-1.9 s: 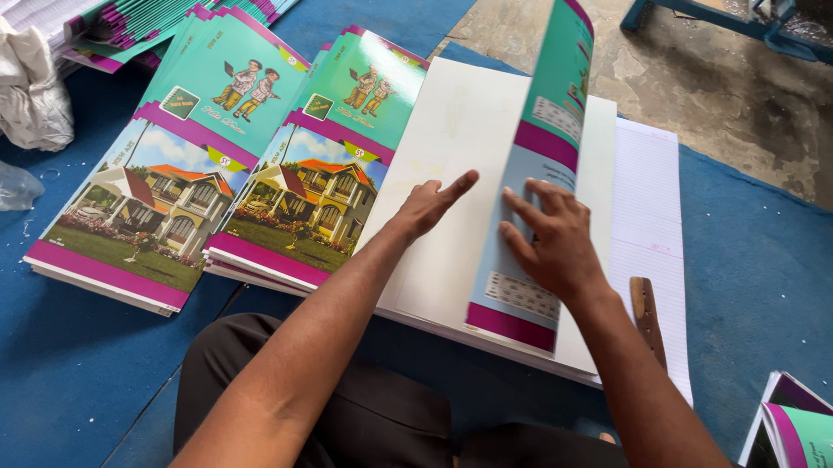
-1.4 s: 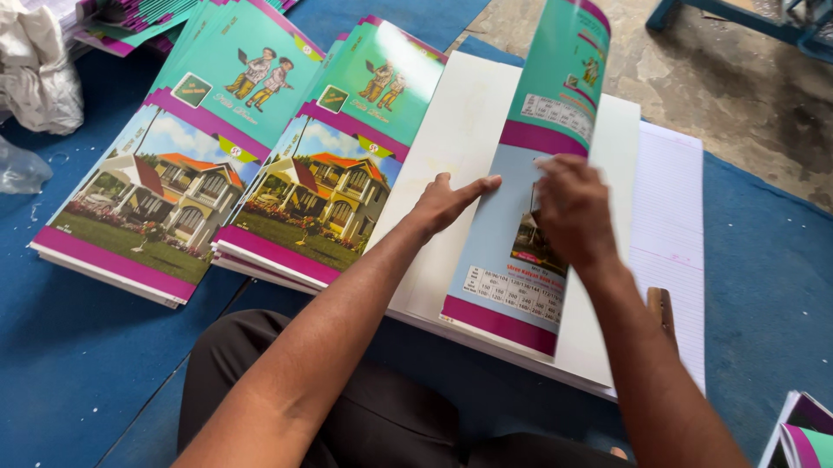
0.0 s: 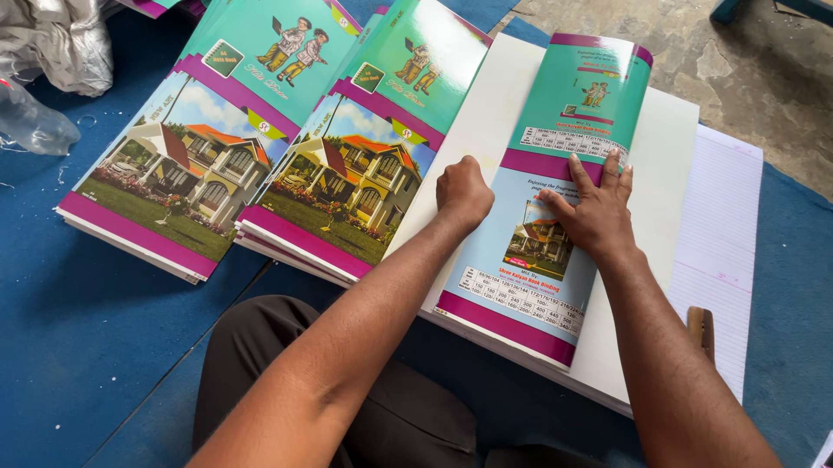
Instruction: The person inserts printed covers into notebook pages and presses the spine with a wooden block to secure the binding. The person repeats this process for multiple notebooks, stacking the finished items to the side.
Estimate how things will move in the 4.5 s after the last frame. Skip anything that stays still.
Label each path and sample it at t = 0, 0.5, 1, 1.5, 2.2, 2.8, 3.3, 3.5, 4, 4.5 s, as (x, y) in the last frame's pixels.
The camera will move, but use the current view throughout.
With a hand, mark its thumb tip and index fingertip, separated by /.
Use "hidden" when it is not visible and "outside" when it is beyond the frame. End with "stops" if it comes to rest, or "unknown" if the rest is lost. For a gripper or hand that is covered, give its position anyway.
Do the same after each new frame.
brown wooden block: (702, 348) (702, 348) (702, 348) (702, 348) (703, 355) (705, 360) (646, 262) (613, 260) (611, 206) (619, 149)
left hand: (474, 189)/(472, 179) (478, 187)/(481, 176) (520, 231)/(517, 204) (526, 255)/(532, 190) (532, 256)/(538, 188) (533, 260)/(534, 193) (530, 259)/(533, 194) (529, 259)/(534, 191) (525, 259)/(551, 183) (524, 259)/(548, 180)
right hand: (539, 198)/(573, 162) (535, 199)/(569, 164) (537, 200)/(564, 166) (541, 200)/(563, 166) (629, 240)/(643, 216) (679, 357)/(714, 338) (642, 274)/(637, 239) (604, 274)/(595, 235) (609, 222)/(602, 190) (617, 171)/(617, 138)

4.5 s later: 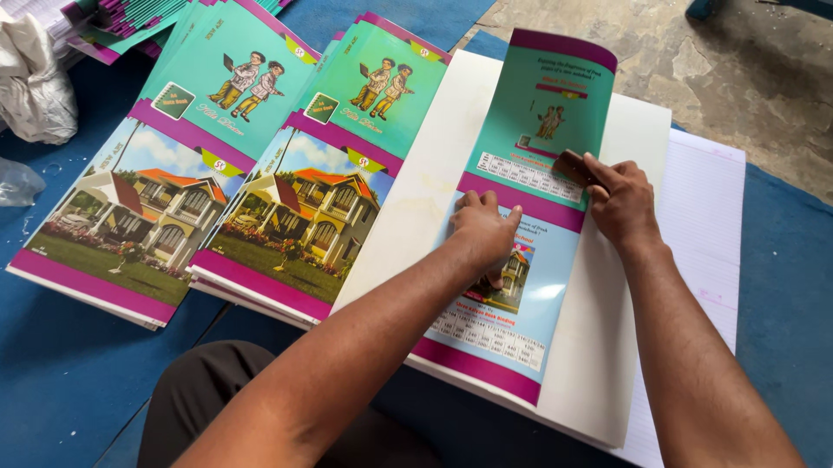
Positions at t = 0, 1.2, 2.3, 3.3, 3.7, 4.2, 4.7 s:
printed notebook cover sheet: (519, 208) (518, 203) (519, 207) (524, 206) (523, 209) (511, 210) (496, 195)
brown wooden block: (582, 173) (621, 98) (577, 227) (550, 387) (656, 364) (686, 365) (699, 389)
left hand: (495, 291)/(517, 204) (491, 292)/(515, 206) (495, 289)/(517, 203) (506, 271)/(507, 223) (566, 286)/(551, 236) (558, 296)/(556, 237) (532, 255)/(534, 241)
right hand: (591, 190)/(587, 155) (621, 116)/(637, 95) (580, 238)/(570, 207) (567, 397)/(536, 369) (648, 357)/(644, 321) (681, 351)/(697, 335) (612, 322)/(647, 313)

